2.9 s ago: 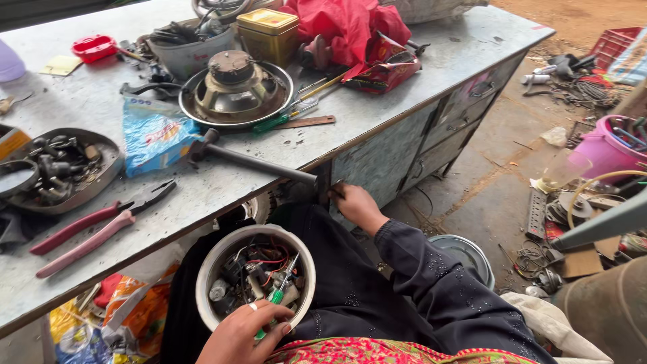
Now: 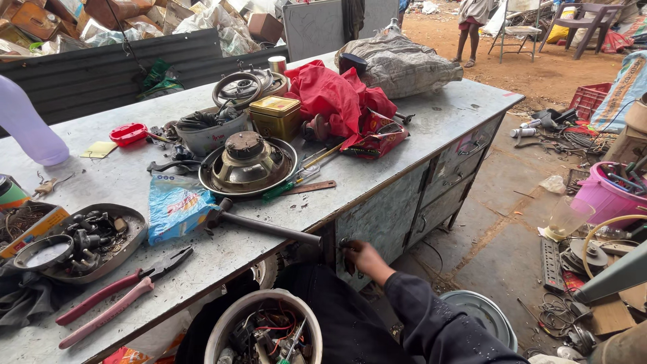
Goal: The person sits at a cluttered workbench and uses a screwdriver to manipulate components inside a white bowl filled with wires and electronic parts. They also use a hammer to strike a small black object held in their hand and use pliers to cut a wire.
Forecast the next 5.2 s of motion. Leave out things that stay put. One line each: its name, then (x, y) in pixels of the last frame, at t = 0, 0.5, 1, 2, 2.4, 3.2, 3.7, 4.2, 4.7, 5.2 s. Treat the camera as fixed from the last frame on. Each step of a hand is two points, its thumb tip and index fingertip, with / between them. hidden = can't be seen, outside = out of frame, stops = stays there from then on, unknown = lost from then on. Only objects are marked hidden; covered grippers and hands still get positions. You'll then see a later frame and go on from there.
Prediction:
small bunch of keys on a wire ring: (346, 253) (354, 248) (338, 255) (335, 261) (344, 262) (338, 256) (334, 268) (297, 353) stops
right hand: (342, 251)/(340, 249) (358, 244)/(357, 247) (334, 263)/(336, 255) (332, 264)/(333, 260) (350, 271)/(342, 272) (333, 257)/(334, 259) (333, 268)/(331, 270) (311, 348)/(305, 354) (309, 353)/outside (309, 351)/outside

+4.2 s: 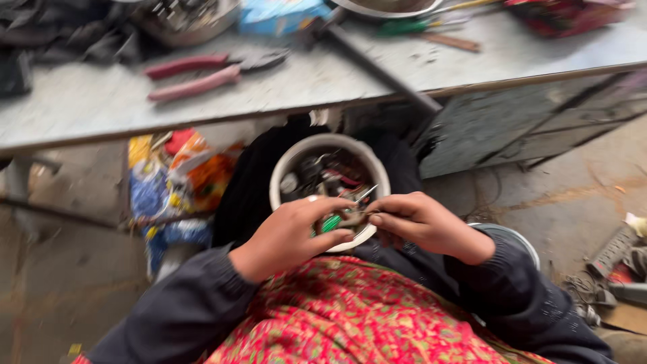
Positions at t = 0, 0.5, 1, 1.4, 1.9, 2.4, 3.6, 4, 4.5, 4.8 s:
small bunch of keys on a wire ring: (361, 216) (361, 216) (358, 220) (360, 221) (361, 209) (345, 224) (343, 227) (350, 222) (360, 215) (363, 215)
left hand: (350, 237)/(352, 206) (347, 217)/(347, 210) (345, 210)/(348, 210) (345, 210)/(351, 220) (343, 208)/(345, 217) (338, 221)/(340, 226) (333, 225)/(334, 214) (342, 220)/(342, 221) (346, 213)/(353, 209) (356, 223)/(353, 212)
right hand: (375, 219)/(364, 220) (371, 222)/(361, 230) (372, 220)/(360, 232) (374, 215)/(367, 227) (377, 205)/(366, 189) (354, 231)/(353, 214) (350, 235)/(344, 224) (356, 235)/(354, 221) (367, 234)/(368, 211) (373, 224)/(375, 212)

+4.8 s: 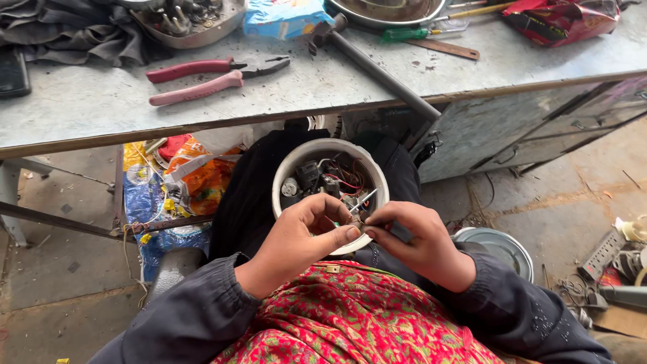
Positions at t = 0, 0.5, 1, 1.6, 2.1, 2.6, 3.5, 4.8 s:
pliers with red and pink handles: (219, 75) (219, 75) (219, 75) (219, 75) (219, 75) (219, 75) (219, 75) (239, 92)
small bunch of keys on a wire ring: (360, 224) (364, 238) (364, 252) (370, 285) (374, 288) (369, 267) (358, 263) (370, 234)
left hand: (352, 232)/(349, 222) (356, 239)/(357, 229) (351, 253)/(357, 241) (359, 281)/(369, 273) (361, 302)/(366, 280) (355, 280)/(359, 261) (343, 262)/(350, 255) (231, 121)/(232, 112)
right hand: (369, 233)/(372, 221) (375, 245)/(363, 233) (382, 257)/(374, 253) (388, 270)/(377, 274) (384, 285)/(369, 285) (391, 267)/(379, 268) (380, 260)/(367, 252) (371, 221)/(356, 218)

